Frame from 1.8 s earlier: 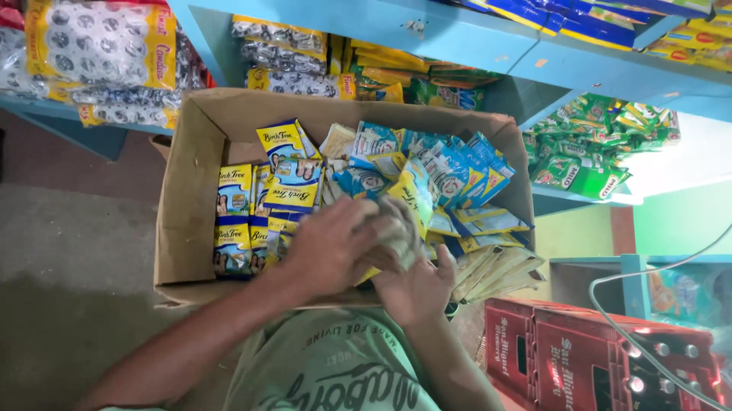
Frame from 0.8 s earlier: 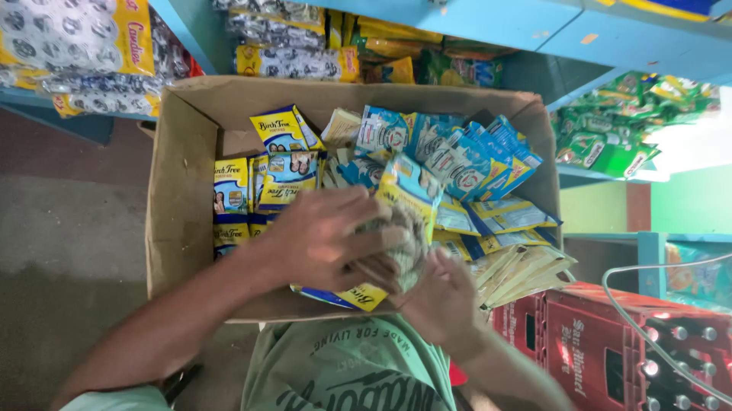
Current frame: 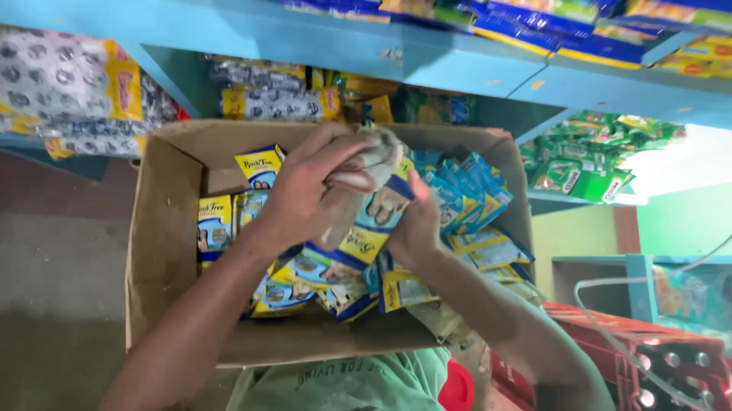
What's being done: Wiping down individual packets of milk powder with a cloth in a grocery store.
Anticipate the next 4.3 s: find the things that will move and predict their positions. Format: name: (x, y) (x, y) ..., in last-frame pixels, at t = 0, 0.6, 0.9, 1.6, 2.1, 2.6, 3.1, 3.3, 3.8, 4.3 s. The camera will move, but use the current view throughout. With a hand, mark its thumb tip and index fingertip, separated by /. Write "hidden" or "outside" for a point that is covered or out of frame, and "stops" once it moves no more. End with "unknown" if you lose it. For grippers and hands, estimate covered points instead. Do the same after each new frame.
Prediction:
crumpled grey cloth: (364, 174) (380, 217) (379, 202) (401, 236) (392, 222) (355, 193) (371, 190) (330, 166) (363, 188) (377, 199)
strip of yellow and blue Birch Tree milk powder packets: (366, 228) (373, 172) (367, 165) (351, 188) (357, 175) (375, 182) (395, 174) (354, 218) (385, 172) (360, 164)
left hand: (350, 174)/(377, 145) (369, 221)/(381, 204) (367, 204)/(373, 191) (390, 248)/(401, 219) (388, 233)/(388, 209) (362, 202)/(357, 173) (372, 202)/(367, 171) (342, 177)/(327, 144) (363, 197)/(357, 173) (373, 212)/(373, 183)
right hand: (416, 163)/(371, 164) (436, 156)/(367, 169) (420, 172)/(371, 186) (420, 181)/(382, 175) (437, 175)/(381, 180) (378, 211)/(346, 227) (436, 182)/(374, 158) (400, 206)/(359, 175) (389, 201)/(355, 172) (384, 211)/(354, 189)

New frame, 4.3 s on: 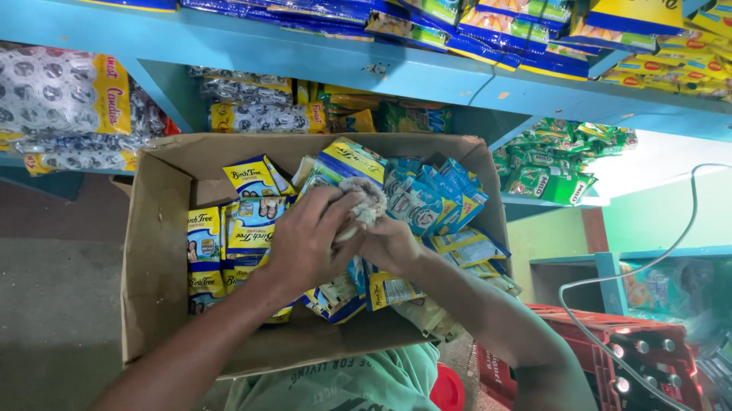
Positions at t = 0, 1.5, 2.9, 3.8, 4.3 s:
crumpled grey cloth: (361, 207) (316, 174) (305, 175) (376, 212) (334, 173)
strip of yellow and blue Birch Tree milk powder packets: (343, 174) (340, 226) (339, 225) (364, 178) (348, 217)
left hand: (359, 219)/(357, 191) (312, 180)/(316, 160) (314, 173)/(300, 160) (374, 227)/(374, 195) (342, 190)/(333, 158)
right hand: (368, 218)/(338, 198) (377, 224)/(338, 183) (369, 201)/(346, 205) (397, 192)/(362, 195) (384, 210)/(366, 224)

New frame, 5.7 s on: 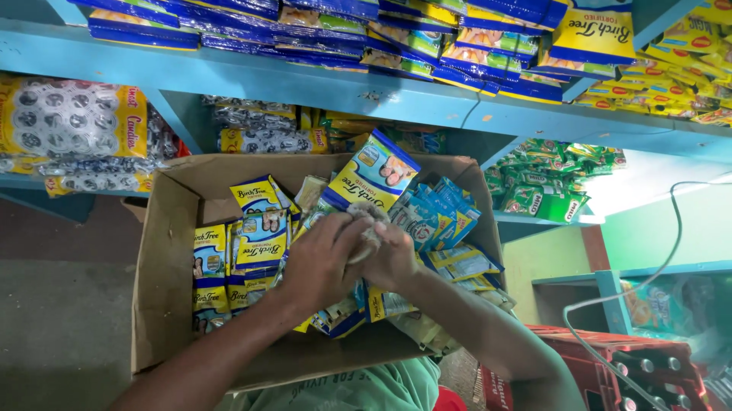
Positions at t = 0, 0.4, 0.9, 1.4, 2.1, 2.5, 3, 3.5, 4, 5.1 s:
crumpled grey cloth: (365, 232) (315, 197) (329, 209) (326, 195) (337, 209) (316, 195) (354, 219) (359, 229) (309, 191) (346, 224)
strip of yellow and blue Birch Tree milk powder packets: (349, 200) (338, 230) (348, 227) (345, 228) (359, 213) (350, 221) (359, 186) (362, 190) (345, 221) (361, 191)
left hand: (369, 244)/(365, 217) (320, 212)/(314, 191) (333, 223)/(332, 197) (335, 207)/(321, 187) (345, 217)/(333, 201) (325, 209)/(319, 182) (351, 236)/(351, 206) (366, 238)/(360, 214) (319, 197)/(307, 173) (350, 230)/(347, 205)
right hand: (378, 214)/(344, 210) (364, 221)/(323, 210) (367, 212)/(333, 211) (370, 211)/(338, 211) (372, 216)/(339, 210) (376, 198)/(352, 210) (376, 206)/(345, 210) (380, 209)/(349, 209) (376, 212)/(342, 201) (366, 206)/(341, 208)

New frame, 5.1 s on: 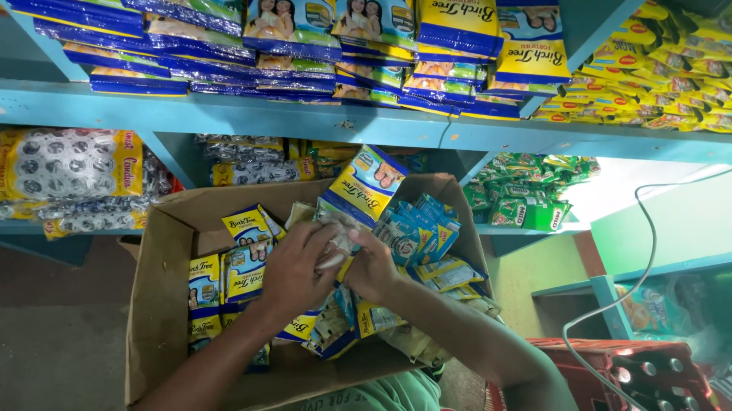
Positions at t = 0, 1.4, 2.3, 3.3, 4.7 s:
crumpled grey cloth: (335, 242) (346, 248) (357, 254) (328, 224) (313, 224)
strip of yellow and blue Birch Tree milk powder packets: (349, 211) (343, 209) (337, 215) (346, 236) (346, 234)
left hand: (339, 248)/(336, 224) (349, 256)/(346, 226) (356, 269)/(357, 237) (333, 243)/(327, 211) (319, 232)/(313, 193)
right hand: (353, 225)/(331, 227) (359, 224)/(332, 234) (368, 224)/(342, 232) (362, 209)/(332, 228) (374, 244)/(340, 231)

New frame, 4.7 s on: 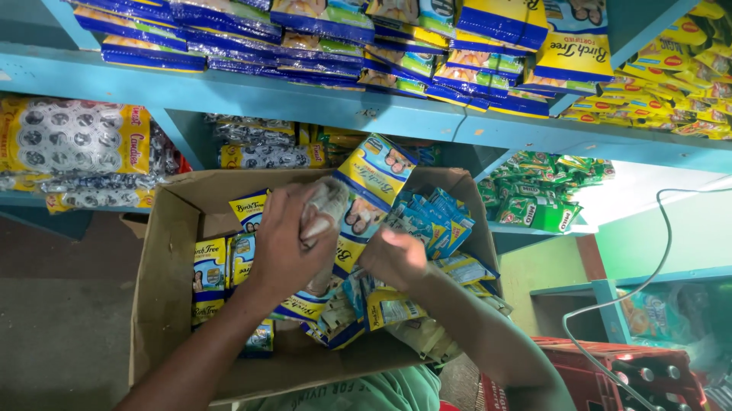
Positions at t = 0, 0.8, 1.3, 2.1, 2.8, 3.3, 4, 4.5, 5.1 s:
crumpled grey cloth: (324, 215) (320, 227) (315, 224) (353, 229) (371, 254) (368, 251) (370, 247) (363, 249) (317, 215)
strip of yellow and blue Birch Tree milk powder packets: (356, 225) (361, 231) (358, 225) (373, 200) (355, 206) (354, 202) (364, 201) (356, 198) (355, 216)
left hand: (329, 223)/(324, 182) (330, 236)/(321, 187) (333, 230)/(318, 186) (351, 236)/(348, 210) (356, 261)/(368, 238) (357, 252)/(362, 235) (367, 260)/(368, 237) (356, 251)/(363, 228) (323, 216)/(317, 193)
right hand: (384, 236)/(349, 222) (341, 303)/(318, 269) (348, 260)/(333, 261) (370, 223)/(341, 221) (337, 269)/(335, 260) (342, 259)/(332, 237) (344, 242)/(342, 243) (383, 208)/(347, 222) (357, 252)/(339, 248)

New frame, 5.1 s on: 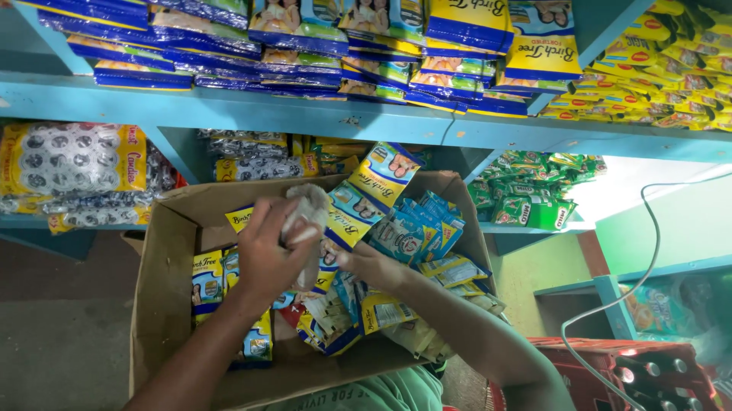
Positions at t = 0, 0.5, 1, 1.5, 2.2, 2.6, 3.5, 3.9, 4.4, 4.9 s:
crumpled grey cloth: (305, 223) (307, 221) (340, 244) (342, 249) (325, 235) (312, 217) (307, 219) (326, 232) (317, 225) (304, 224)
strip of yellow and blue Birch Tree milk powder packets: (347, 223) (347, 218) (350, 207) (345, 210) (350, 211) (349, 216) (348, 213) (353, 210) (349, 215) (343, 217)
left hand: (311, 223)/(305, 201) (307, 220)/(303, 198) (339, 250)/(336, 224) (349, 253)/(344, 232) (331, 235)/(322, 227) (319, 222)/(303, 213) (319, 220)/(302, 209) (333, 235)/(321, 219) (328, 232)/(315, 214) (311, 223)/(294, 211)
right hand: (351, 258)/(333, 255) (347, 265)/(332, 252) (333, 259)/(319, 249) (337, 251)/(324, 242) (343, 245)/(327, 233) (354, 237)/(330, 220) (349, 236)/(326, 223) (342, 241)/(324, 222) (337, 251)/(317, 235) (337, 253)/(320, 241)

